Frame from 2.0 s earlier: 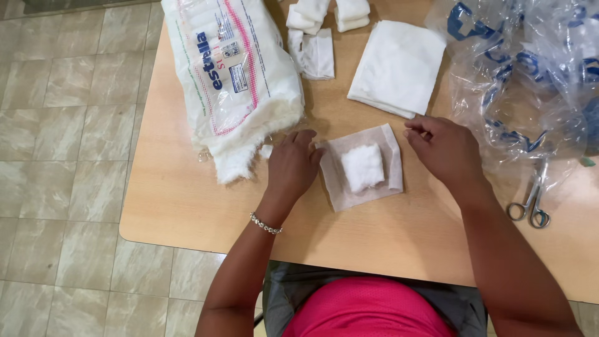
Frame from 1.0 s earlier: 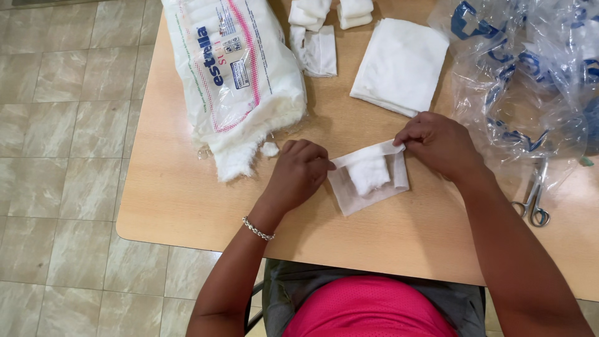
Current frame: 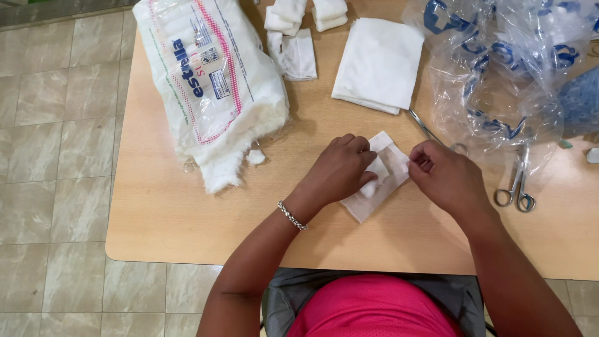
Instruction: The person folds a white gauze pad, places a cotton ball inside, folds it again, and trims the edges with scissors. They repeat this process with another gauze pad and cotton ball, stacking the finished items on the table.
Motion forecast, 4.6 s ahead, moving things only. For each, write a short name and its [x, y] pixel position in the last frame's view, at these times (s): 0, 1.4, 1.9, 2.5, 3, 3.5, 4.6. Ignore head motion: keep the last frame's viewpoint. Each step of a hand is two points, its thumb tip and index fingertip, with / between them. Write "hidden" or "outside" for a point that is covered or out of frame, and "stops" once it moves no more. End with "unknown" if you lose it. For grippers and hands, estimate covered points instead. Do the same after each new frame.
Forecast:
thin white gauze sheet: [374, 178] [364, 167] [367, 166] [363, 164] [365, 165] [373, 170] [368, 167]
square white cotton wad: [374, 177] [363, 163] [365, 166] [368, 164] hidden hidden hidden
left hand: [373, 176]/[372, 157] [355, 176]/[356, 171] [350, 134]/[354, 124] [361, 174]/[363, 168] [362, 168]/[374, 157] [354, 171]/[371, 163] [370, 174]/[361, 150]
right hand: [408, 167]/[416, 162] [366, 155]/[362, 149] [398, 153]/[403, 143] [365, 151]/[363, 142] [387, 153]/[386, 142] [388, 151]/[388, 150] [374, 174]/[375, 161]

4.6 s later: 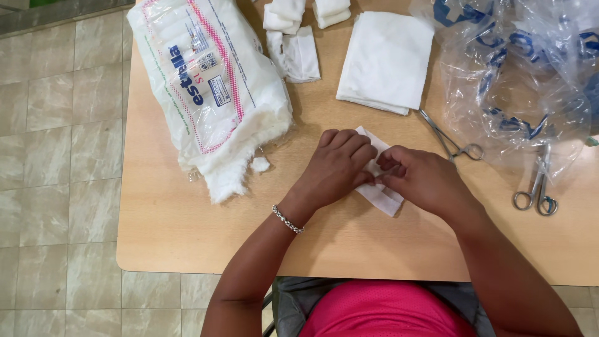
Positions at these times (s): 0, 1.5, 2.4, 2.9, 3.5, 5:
thin white gauze sheet: [376, 172] [377, 172] [360, 158] [370, 156] [356, 146] [366, 157]
left hand: [379, 181]/[369, 155] [376, 196]/[375, 170] [361, 165]/[353, 164] [363, 156]/[358, 153] [334, 160]/[332, 158] [364, 162]/[358, 159]
right hand: [383, 181]/[384, 167] [390, 156]/[397, 142] [368, 167]/[370, 154] [376, 155]/[378, 147] [370, 150]/[372, 146] [363, 125]/[372, 121]

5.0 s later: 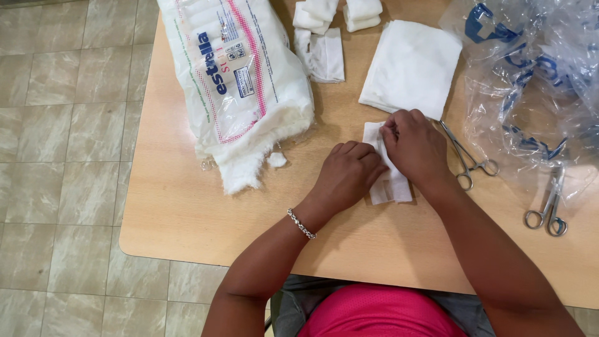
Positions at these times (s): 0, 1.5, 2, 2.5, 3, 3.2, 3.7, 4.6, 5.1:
thin white gauze sheet: [385, 162] [388, 159] [388, 147] [387, 145] [390, 149] [391, 163] [390, 163] [394, 164] [390, 177]
left hand: [384, 167]/[377, 163] [372, 197]/[377, 181] [374, 170]/[372, 168] [375, 158]/[374, 151] [381, 160]/[379, 157] [379, 173]/[379, 169] [379, 172]/[379, 169] [378, 175]/[386, 164] [378, 176]/[385, 165]
right hand: [384, 131]/[393, 127] [402, 189]/[396, 180] [392, 183]/[393, 173] [393, 158]/[397, 154] [409, 141]/[423, 128] [397, 145]/[412, 126] [387, 143]/[392, 138] [396, 143]/[399, 137] [395, 164]/[391, 160]

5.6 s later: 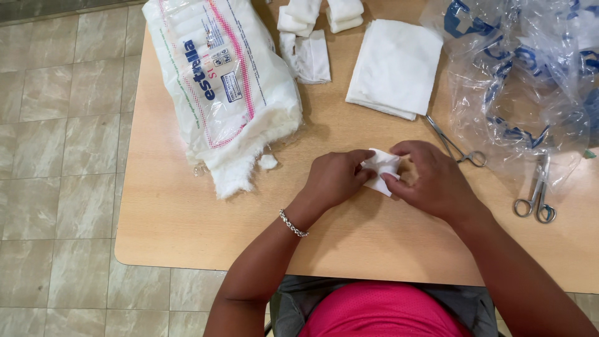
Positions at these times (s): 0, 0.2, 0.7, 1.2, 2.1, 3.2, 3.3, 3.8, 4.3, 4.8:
thin white gauze sheet: [381, 170] [383, 171] [383, 165] [372, 163] [374, 166] [367, 165] [367, 165] [369, 160] [366, 160] [363, 159]
left hand: [366, 172]/[370, 155] [370, 172]/[370, 162] [378, 169]/[384, 153] [365, 160]/[363, 149] [366, 158]/[367, 156] [364, 151]/[367, 150] [365, 151]/[366, 149] [356, 165]/[356, 161] [355, 168]/[354, 161] [351, 163]/[351, 161]
right hand: [385, 175]/[395, 150] [384, 184]/[392, 154] [388, 173]/[390, 158] [383, 162]/[382, 156] [384, 155]/[380, 151] [372, 164]/[371, 160] [374, 164]/[373, 161] [365, 175]/[377, 160] [372, 162]/[381, 165] [372, 162]/[379, 165]

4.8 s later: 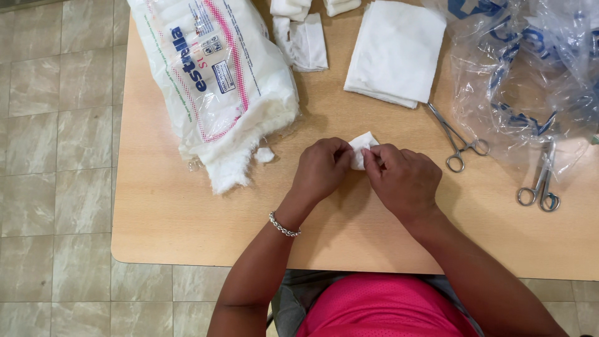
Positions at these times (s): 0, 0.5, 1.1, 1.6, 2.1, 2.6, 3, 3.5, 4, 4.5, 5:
thin white gauze sheet: [362, 151] [359, 153] [361, 150] [360, 151] [359, 150] [355, 149] [358, 149] [358, 149] [359, 149] [362, 142] [378, 135]
left hand: [350, 155]/[350, 152] [345, 150]/[348, 150] [355, 162]/[344, 150] [345, 159]/[346, 152] [345, 156]/[343, 148] [345, 153]/[338, 141] [345, 150]/[343, 145] [346, 157]/[349, 150] [356, 170]/[354, 149] [359, 162]/[354, 138] [388, 130]/[384, 117]
right hand: [372, 153]/[380, 156] [358, 168]/[362, 155] [366, 154]/[370, 155] [355, 172]/[358, 153] [343, 185]/[354, 153] [338, 191]/[352, 150] [340, 194]/[354, 150] [346, 196]/[354, 156] [367, 153]/[371, 121] [371, 138]/[376, 125] [403, 127]/[407, 101]

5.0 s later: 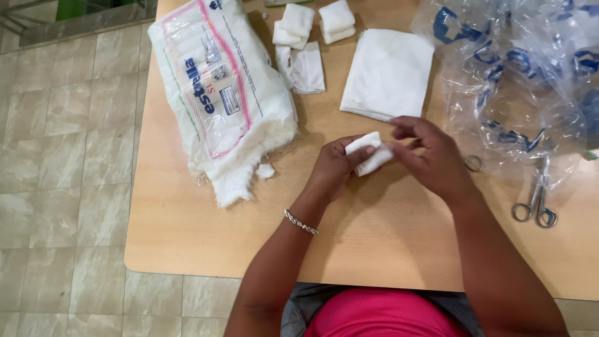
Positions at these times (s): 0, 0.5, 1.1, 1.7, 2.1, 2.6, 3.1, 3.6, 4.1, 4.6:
thin white gauze sheet: [369, 154] [354, 148] [359, 152] [363, 151] [368, 154] [356, 145] [354, 144] [364, 150] [350, 143] [361, 150]
slim metal forceps: [452, 154] [435, 159] [395, 170] [399, 170] [403, 171] [393, 180] [383, 187] [379, 190] [420, 160] [418, 159]
left hand: [377, 149]/[374, 136] [350, 142]/[355, 135] [362, 146]/[362, 133] [370, 148]/[366, 132] [376, 154]/[371, 138] [357, 142]/[355, 130] [354, 138]/[353, 129] [365, 143]/[363, 134] [347, 139]/[348, 126] [370, 152]/[361, 132]
right hand: [390, 146]/[393, 122] [434, 161]/[436, 155] [385, 161]/[386, 157] [385, 161]/[388, 154] [392, 160]/[396, 154] [384, 174]/[381, 167] [374, 182]/[371, 177] [370, 184]/[368, 179] [416, 155]/[418, 151] [389, 152]/[394, 142]

